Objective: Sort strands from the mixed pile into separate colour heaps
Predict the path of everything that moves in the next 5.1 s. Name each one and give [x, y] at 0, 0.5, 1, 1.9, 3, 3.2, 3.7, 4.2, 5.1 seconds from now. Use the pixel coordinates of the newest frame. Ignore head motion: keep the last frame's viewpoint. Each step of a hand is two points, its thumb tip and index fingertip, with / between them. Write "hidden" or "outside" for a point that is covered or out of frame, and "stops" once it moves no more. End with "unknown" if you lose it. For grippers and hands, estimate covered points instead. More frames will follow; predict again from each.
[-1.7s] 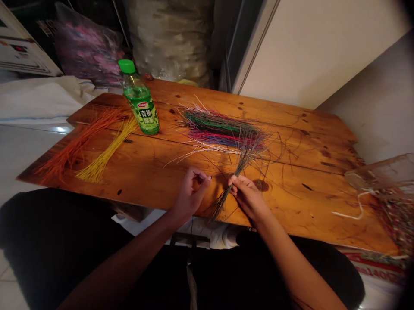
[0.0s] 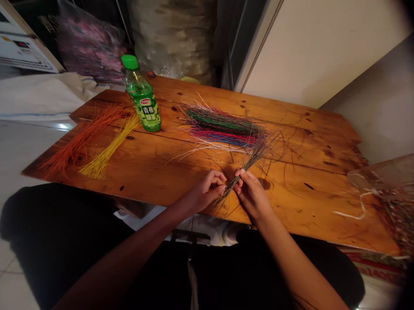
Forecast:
left hand: [226, 187]/[225, 183] [208, 173]/[209, 174] [205, 163]/[210, 154] [203, 151]/[210, 145] [230, 181]/[232, 187] [231, 182]/[232, 187] [230, 180]/[232, 184] [225, 176]/[229, 180] [231, 170]/[233, 163]
right hand: [240, 171]/[236, 175] [249, 167]/[247, 169] [247, 168]/[244, 170] [246, 168]/[243, 170] [236, 172]/[230, 175] [236, 172]/[231, 176] [237, 172]/[230, 175] [239, 171]/[233, 173] [244, 168]/[242, 171]

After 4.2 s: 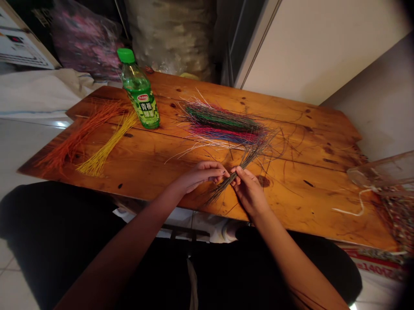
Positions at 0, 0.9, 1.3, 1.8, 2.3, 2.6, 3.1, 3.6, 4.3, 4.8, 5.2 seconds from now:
bundle of grey strands: [235, 174] [240, 173] [240, 172] [240, 172] [236, 172] [236, 173] [258, 171] [307, 169] [301, 168] stops
left hand: [224, 174]/[228, 178] [230, 168]/[233, 160] [209, 147]/[221, 144] [194, 138]/[209, 134] [221, 156]/[229, 160] [223, 156]/[227, 157] [222, 160]/[225, 160] [235, 180]/[239, 171] [235, 180]/[241, 173] [235, 173]/[244, 164] [222, 157]/[225, 156]
right hand: [238, 168]/[232, 170] [244, 166]/[241, 168] [243, 166]/[241, 168] [244, 165]/[240, 167] [238, 167]/[232, 170] [238, 167]/[232, 169] [264, 164]/[261, 167] [328, 157]/[327, 166] [318, 160]/[315, 164] [318, 159]/[315, 163] [316, 159]/[312, 162]

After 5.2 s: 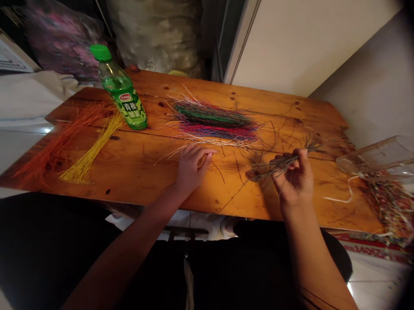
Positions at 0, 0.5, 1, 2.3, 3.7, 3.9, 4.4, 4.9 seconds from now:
bundle of grey strands: [289, 161] [270, 162] [247, 167] [239, 168] [194, 179] [187, 182] [184, 186] [183, 188]
left hand: [211, 156]/[215, 154] [196, 175]/[194, 175] [196, 171]/[195, 170] [200, 208]/[198, 189] [183, 186]/[184, 182] [177, 188]/[178, 182] [182, 188]/[176, 181] [182, 191]/[176, 183]
right hand: [303, 151]/[299, 155] [281, 153]/[279, 156] [249, 159]/[248, 163] [243, 160]/[239, 162] [196, 171]/[190, 176] [186, 175]/[187, 186] [183, 180]/[185, 190] [182, 183]/[180, 190]

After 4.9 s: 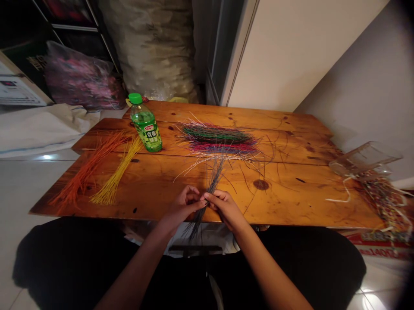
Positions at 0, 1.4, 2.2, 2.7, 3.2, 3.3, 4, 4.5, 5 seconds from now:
bundle of grey strands: [206, 200] [217, 193] [212, 192] [210, 195] [208, 199] [210, 198] [202, 222] [201, 211] [204, 206]
left hand: [206, 202]/[198, 195] [188, 181]/[194, 173] [201, 197]/[209, 198] [203, 199]/[208, 205] [202, 201]/[206, 210] [200, 196]/[201, 207] [204, 225]/[203, 229] [202, 204]/[201, 217] [202, 202]/[204, 208]
right hand: [205, 195]/[203, 202] [219, 186]/[214, 190] [215, 186]/[215, 198] [212, 190]/[207, 192] [211, 193]/[206, 196] [211, 193]/[208, 198] [201, 233]/[206, 237] [201, 211]/[200, 222] [204, 205]/[206, 215]

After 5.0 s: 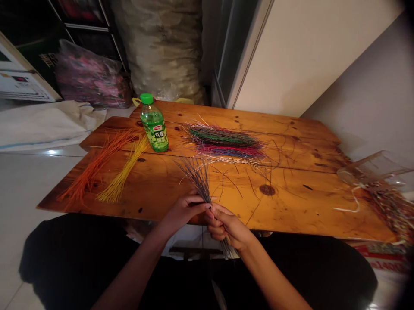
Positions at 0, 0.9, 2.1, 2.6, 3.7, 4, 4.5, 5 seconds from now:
bundle of grey strands: [211, 209] [196, 190] [200, 190] [200, 191] [199, 191] [200, 191] [202, 192] [199, 189]
left hand: [210, 205]/[211, 211] [197, 187]/[199, 187] [200, 189]/[203, 190] [200, 189]/[203, 191] [198, 189]/[201, 188] [200, 190]/[202, 189] [202, 191]/[203, 190] [199, 188]/[200, 188]
right hand: [211, 208]/[213, 218] [246, 170]/[244, 170] [234, 170]/[233, 169] [268, 153]/[266, 152] [212, 200]/[206, 198] [212, 200]/[203, 197] [212, 196]/[204, 194] [211, 197]/[203, 193]

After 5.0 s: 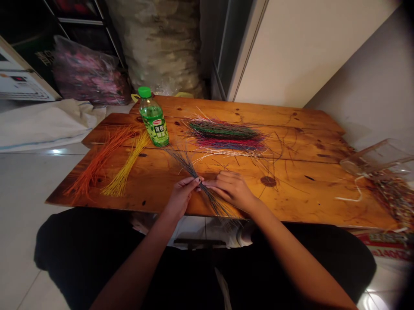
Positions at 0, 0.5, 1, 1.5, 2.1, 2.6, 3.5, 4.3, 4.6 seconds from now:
bundle of grey strands: [200, 182] [197, 179] [197, 180] [199, 180] [210, 192] [211, 192] [207, 187] stops
left hand: [200, 180]/[201, 180] [197, 178]/[199, 179] [198, 178]/[200, 179] [200, 180]/[202, 181] [212, 192]/[213, 195] [215, 193]/[213, 200] [208, 186]/[210, 188] stops
right hand: [211, 189]/[204, 185] [257, 164]/[259, 164] [260, 166]/[261, 169] [280, 151]/[279, 154] [219, 171]/[218, 173] [215, 172]/[215, 174] unknown

